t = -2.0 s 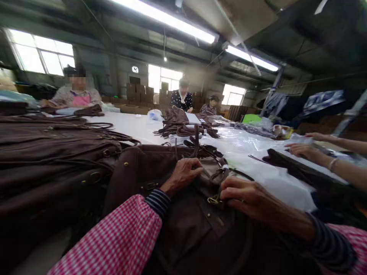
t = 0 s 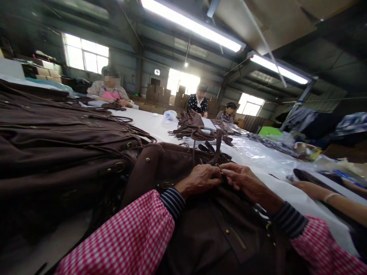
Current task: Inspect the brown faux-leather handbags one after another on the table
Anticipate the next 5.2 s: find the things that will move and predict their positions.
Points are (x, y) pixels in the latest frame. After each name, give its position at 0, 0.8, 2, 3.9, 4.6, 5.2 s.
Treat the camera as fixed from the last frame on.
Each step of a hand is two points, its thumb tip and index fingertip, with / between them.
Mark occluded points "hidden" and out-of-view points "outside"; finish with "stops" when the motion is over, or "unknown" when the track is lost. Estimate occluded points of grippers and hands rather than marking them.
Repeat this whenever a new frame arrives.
brown faux-leather handbag: (201, 215) (200, 214) (200, 210) (216, 209) (193, 193) (194, 190)
left hand: (219, 181)/(221, 181) (220, 168)/(217, 172) (219, 169)/(216, 174) (235, 169)/(240, 176) (219, 149)/(214, 151) (214, 146)/(210, 148)
right hand: (222, 171)/(219, 170) (224, 169)/(223, 168) (218, 168)/(217, 171) (235, 194)/(236, 192) (234, 167)/(229, 166) (219, 157)/(215, 154)

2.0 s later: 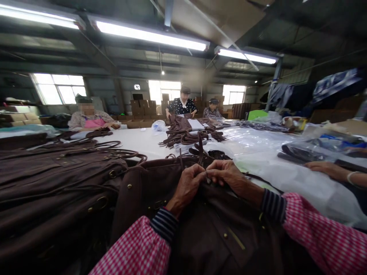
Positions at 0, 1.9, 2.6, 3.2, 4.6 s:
brown faux-leather handbag: (198, 222) (211, 217) (190, 205) (193, 199) (201, 200)
left hand: (208, 173)/(208, 178) (222, 169)/(228, 175) (205, 151)/(203, 154) (203, 148)/(200, 151) (200, 144)/(193, 150)
right hand: (206, 172)/(208, 174) (229, 193)/(230, 191) (226, 164)/(221, 164) (210, 157)/(206, 156) (259, 188)/(254, 191)

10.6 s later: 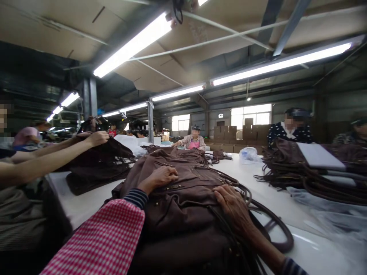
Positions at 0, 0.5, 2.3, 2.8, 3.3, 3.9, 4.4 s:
brown faux-leather handbag: (186, 191) (183, 190) hidden (221, 244) (247, 261) outside outside
left hand: (179, 177)/(179, 177) (183, 250)/(191, 218) unknown
right hand: (217, 194)/(214, 196) (222, 189)/(223, 201) unknown

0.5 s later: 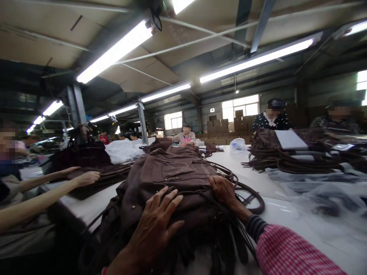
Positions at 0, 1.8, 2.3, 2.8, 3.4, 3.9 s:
brown faux-leather handbag: (178, 182) hidden (210, 218) (230, 225) (262, 253) (280, 269)

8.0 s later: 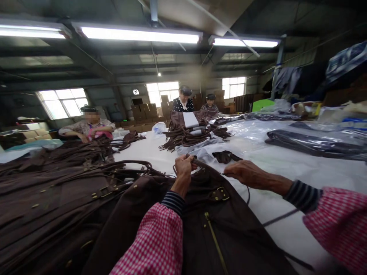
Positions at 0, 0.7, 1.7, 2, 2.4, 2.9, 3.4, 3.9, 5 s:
brown faux-leather handbag: (192, 233) (197, 233) (192, 248) (189, 242) (192, 259) (188, 260) (189, 258) (191, 259) (194, 255)
left hand: (193, 153)/(192, 158) (237, 194)/(246, 196) (225, 209)/(231, 208) (248, 210)/(237, 207) (219, 232)/(213, 228) (223, 238)/(214, 232) (216, 214)/(213, 226) (212, 211)/(215, 208) (224, 222)/(221, 230)
right hand: (227, 174)/(226, 179) (263, 224)/(270, 234) (240, 191)/(235, 193) (217, 196)/(215, 192) (217, 203)/(214, 194) (216, 202)/(215, 206) (215, 206)/(213, 203) (224, 210)/(222, 216) (228, 210)/(221, 213)

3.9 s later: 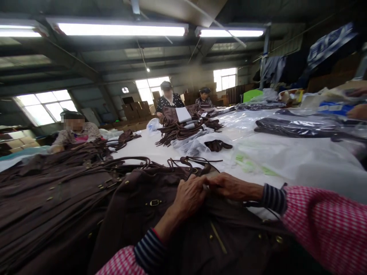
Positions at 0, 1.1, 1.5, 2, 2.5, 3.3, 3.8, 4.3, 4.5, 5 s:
brown faux-leather handbag: (189, 229) (191, 224) (193, 216) (189, 221) (189, 223) (189, 223) (195, 216) (192, 221) stops
small green packet: hidden hidden hidden hidden (266, 166) (262, 156) (211, 187) hidden hidden hidden
left hand: (205, 191)/(208, 189) (215, 197)/(212, 204) (215, 194)/(215, 200) (210, 196)/(211, 199) (213, 195)/(212, 199) (214, 197)/(211, 200) (219, 202)/(214, 201) (220, 205)/(213, 202) (218, 202)/(212, 203) (218, 202)/(211, 204)
right hand: (215, 189)/(214, 194) (218, 189)/(213, 192) (217, 194)/(210, 194) (229, 183)/(222, 183) (270, 167)/(267, 170) (263, 155)/(264, 159) (214, 187)/(215, 188) (210, 191)/(212, 192) (210, 189)/(210, 191) (216, 192)/(215, 195)

